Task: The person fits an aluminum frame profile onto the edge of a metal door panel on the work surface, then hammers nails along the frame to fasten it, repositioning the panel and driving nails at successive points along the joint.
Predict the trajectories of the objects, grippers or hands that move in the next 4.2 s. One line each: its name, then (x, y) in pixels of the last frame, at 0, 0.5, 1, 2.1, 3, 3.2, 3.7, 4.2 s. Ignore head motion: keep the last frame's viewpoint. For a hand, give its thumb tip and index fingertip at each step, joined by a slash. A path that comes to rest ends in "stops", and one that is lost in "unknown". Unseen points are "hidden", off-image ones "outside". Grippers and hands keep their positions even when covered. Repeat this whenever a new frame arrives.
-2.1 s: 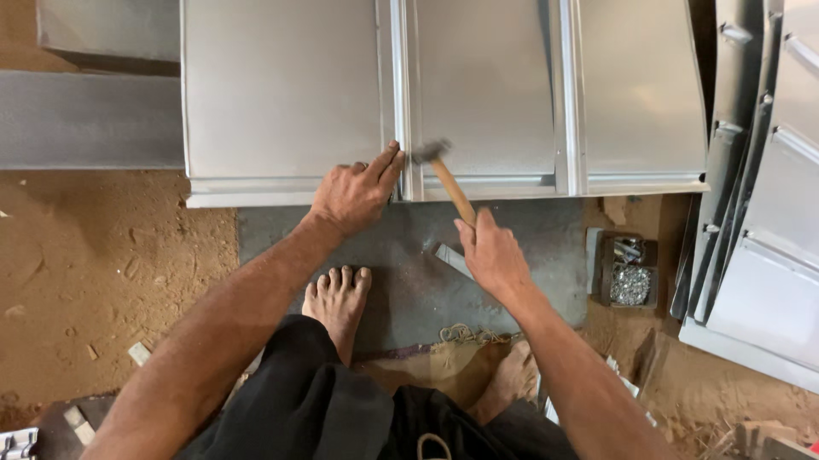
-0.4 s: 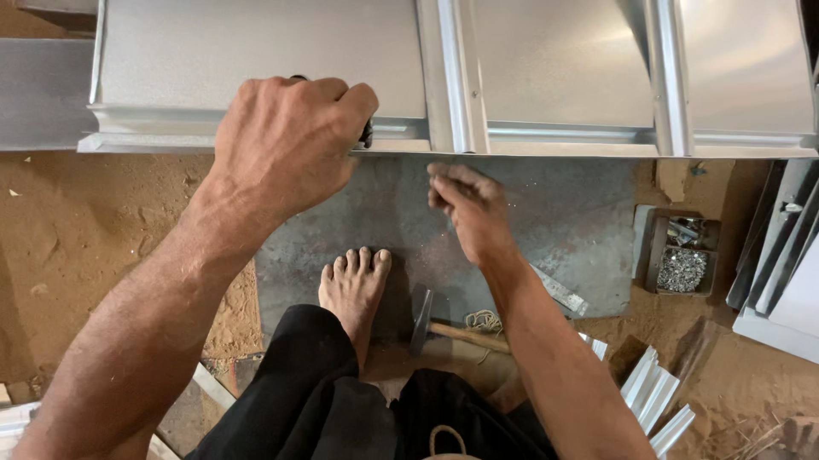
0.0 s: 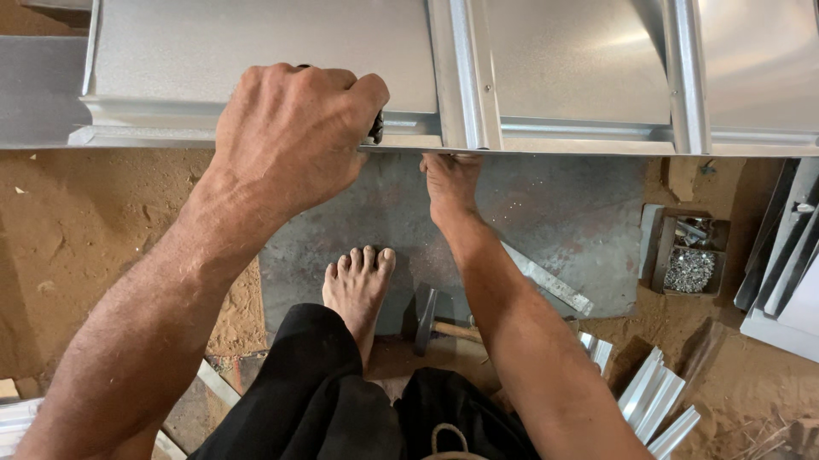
wooden-handled hammer: (450, 330) (457, 332) (468, 230) (489, 129) (636, 98) outside (469, 316) (489, 320)
ribbed metal door panel: (467, 70) (490, 75) (496, 8) (496, 8) (496, 8) (496, 8) outside outside
steel punch tool: (376, 125) (359, 174) (416, 14) outside (371, 73) (369, 68) (410, 184) (394, 57)
left hand: (336, 112)/(352, 105) (348, 160)/(350, 157) (456, 33)/outside outside (387, 77)/(386, 68) (382, 78)/(381, 66) (421, 183)/(403, 171) (419, 65)/(388, 43)
right hand: (421, 138)/(426, 146) (499, 343)/(509, 336) (491, 267)/(510, 260) (500, 190)/(506, 197) (601, 194)/(587, 210) (681, 277)/(651, 253) (498, 339)/(524, 342) (464, 289)/(449, 286)

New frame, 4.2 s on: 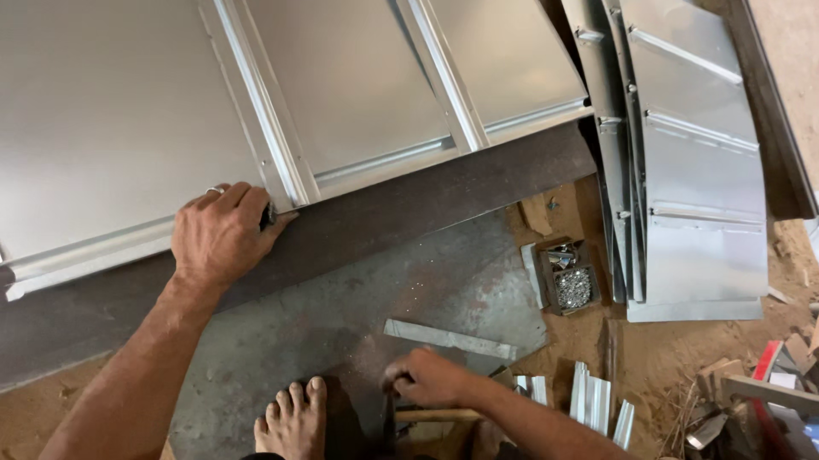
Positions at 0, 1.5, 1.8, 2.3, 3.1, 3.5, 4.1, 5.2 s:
wooden-handled hammer: (429, 415) (429, 415) (427, 402) (401, 141) (438, 238) (397, 264) (338, 217) (340, 384)
ribbed metal door panel: (282, 89) (237, 131) (200, 112) (200, 112) (200, 112) (200, 112) (200, 112) (270, 117)
steel punch tool: (266, 215) (176, 226) (187, 149) (266, 177) (242, 164) (248, 166) (262, 173) (224, 210)
left hand: (291, 214)/(258, 206) (201, 231)/(169, 217) (224, 154)/(212, 145) (274, 191)/(260, 178) (258, 176)/(236, 169) (261, 179)/(242, 170) (271, 187)/(255, 172) (236, 210)/(217, 201)
right hand: (400, 384)/(387, 386) (386, 321)/(373, 321) (455, 411)/(457, 388) (400, 231)/(410, 239) (373, 212)/(382, 259) (412, 307)/(425, 309) (370, 252)/(386, 273) (475, 362)/(465, 357)

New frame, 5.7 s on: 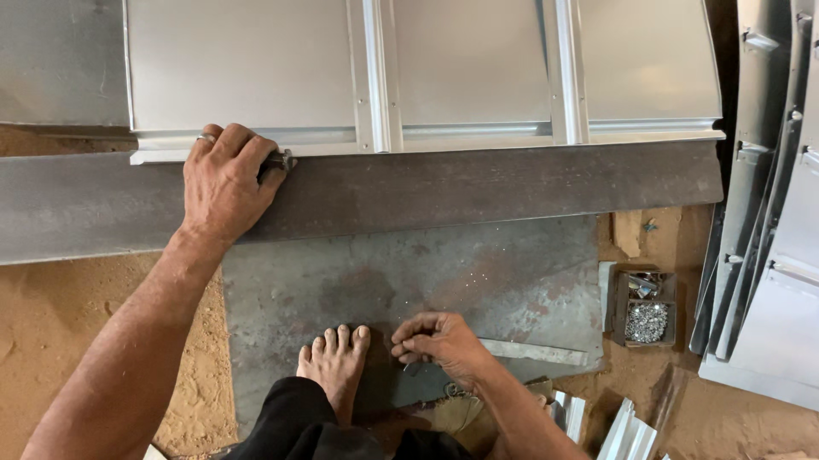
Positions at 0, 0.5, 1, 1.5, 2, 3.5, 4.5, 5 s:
wooden-handled hammer: (416, 363) (416, 363) (416, 363) (416, 363) (469, 275) (463, 334) (491, 364) (491, 364)
ribbed metal door panel: (420, 72) (394, 73) (389, 66) (416, 65) (407, 39) (407, 39) (316, 82) (310, 73)
steel punch tool: (278, 161) (264, 133) (269, 128) (274, 144) (404, 104) (401, 100) (359, 151) (357, 128)
left hand: (278, 168)/(268, 152) (265, 149)/(243, 121) (271, 143)/(250, 111) (283, 159)/(260, 142) (412, 123)/(404, 103) (423, 97)/(408, 94) (362, 161)/(348, 144) (363, 145)/(342, 119)
right hand: (403, 337)/(397, 332) (422, 214)/(420, 209) (391, 143)/(410, 145) (442, 264)/(450, 266) (514, 310)/(528, 309) (489, 372)/(492, 384) (453, 231)/(449, 233) (410, 141)/(422, 141)

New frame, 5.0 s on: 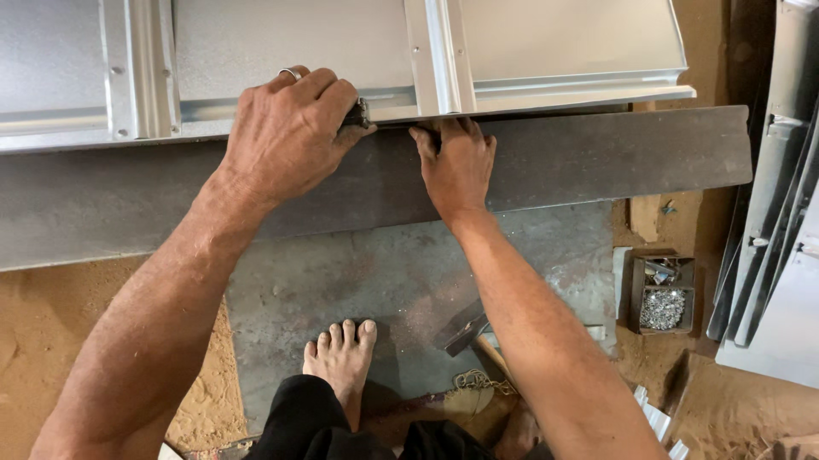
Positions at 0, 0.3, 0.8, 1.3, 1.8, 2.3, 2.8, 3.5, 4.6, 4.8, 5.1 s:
wooden-handled hammer: (486, 348) (486, 348) (503, 294) (486, 158) (481, 268) (478, 323) (498, 363) (498, 363) (551, 252) outside (531, 139)
ribbed metal door panel: (301, 57) (290, 72) (267, 62) (267, 62) (267, 62) (267, 62) (303, 62) (299, 68) (293, 44) stops
steel punch tool: (356, 114) (361, 135) (409, 96) (422, 111) (415, 97) (375, 81) (363, 140) (361, 121) (452, 99) (455, 106) (456, 110)
left hand: (363, 132)/(340, 105) (370, 148)/(347, 128) (425, 107)/(417, 89) (424, 127)/(418, 106) (422, 117)/(405, 106) (393, 88)/(384, 63) (365, 151)/(351, 133) (373, 136)/(350, 113) (457, 119)/(448, 105) (458, 125)/(460, 100) (460, 129)/(450, 104)
right hand: (413, 126)/(426, 125) (469, 224)/(477, 224) (527, 327)/(543, 333) (507, 199)/(532, 211) outside/(760, 146) (484, 338)/(493, 363) (442, 364)/(430, 371) (439, 131)/(445, 123) (570, 290)/(580, 302) (746, 273)/(710, 238) (539, 198)/(553, 208)

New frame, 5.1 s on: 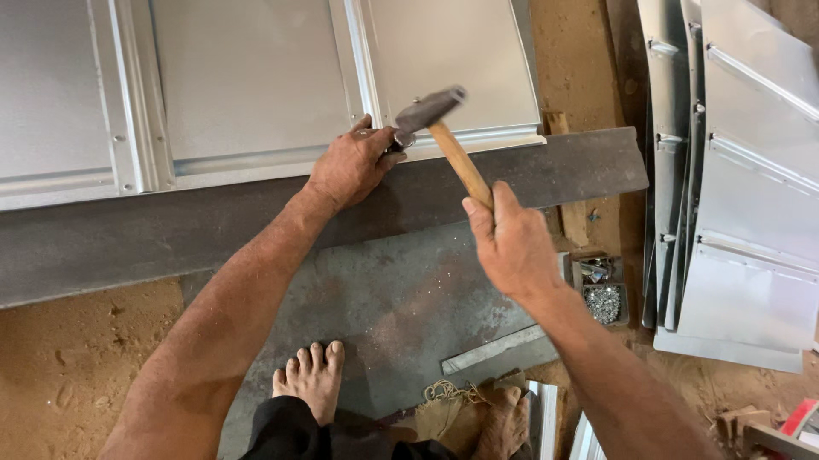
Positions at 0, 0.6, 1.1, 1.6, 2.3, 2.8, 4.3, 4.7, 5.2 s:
wooden-handled hammer: (456, 156) (755, 154) (475, 404) (475, 404) (475, 404) (475, 404) (451, 208) (492, 190) (495, 199)
ribbed metal door panel: (250, 87) (250, 87) (326, 71) (372, 128) (266, 188) (311, 195) (293, 231) stops
steel punch tool: (398, 141) (396, 136) hidden hidden (337, 301) (323, 290) (334, 173) (393, 175) (371, 159)
left hand: (403, 156)/(393, 135) (401, 152)/(392, 132) (321, 360)/(317, 353) (327, 355)/(322, 354) (314, 291)/(338, 276) (326, 306)/(333, 270) (348, 178)/(346, 167) (405, 180)/(400, 170) (385, 162)/(378, 142)
right hand: (474, 208)/(488, 216) (605, 180)/(583, 176) (506, 394)/(505, 369) (597, 319)/(605, 306) (587, 323)/(591, 321) (423, 243)/(442, 204) (457, 240)/(468, 254) (497, 227)/(496, 243) (505, 231)/(503, 254)

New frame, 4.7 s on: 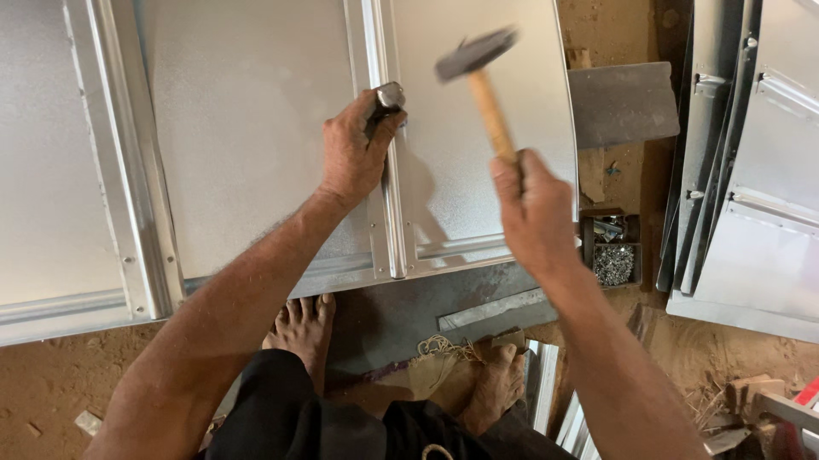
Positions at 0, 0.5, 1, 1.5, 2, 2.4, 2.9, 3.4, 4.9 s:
wooden-handled hammer: (490, 112) (487, 111) (456, 246) (451, 367) (451, 367) (451, 367) (432, 364) (387, 142) (402, 237)
ribbed metal door panel: (256, 147) (256, 147) (256, 147) (254, 152) (244, 120) (171, 161) (243, 159) (225, 134) (225, 134)
steel punch tool: (385, 106) (360, 87) (350, 99) (298, 122) (153, 186) (248, 296) (247, 243) (247, 207) (257, 100)
left hand: (399, 112)/(393, 101) (375, 89)/(368, 67) (372, 100)/(368, 95) (286, 270)/(318, 252) (267, 208)/(246, 119) (261, 271)/(273, 233) (281, 277)/(309, 258) (291, 196)/(292, 212) (272, 84)/(274, 101)
right hand: (497, 163)/(497, 184) (504, 163)/(501, 192) (479, 281)/(492, 296) (461, 324)/(455, 317) (380, 111)/(387, 96) (426, 170)/(434, 169) (475, 371)/(499, 365) (424, 186)/(436, 180) (442, 279)/(455, 289)

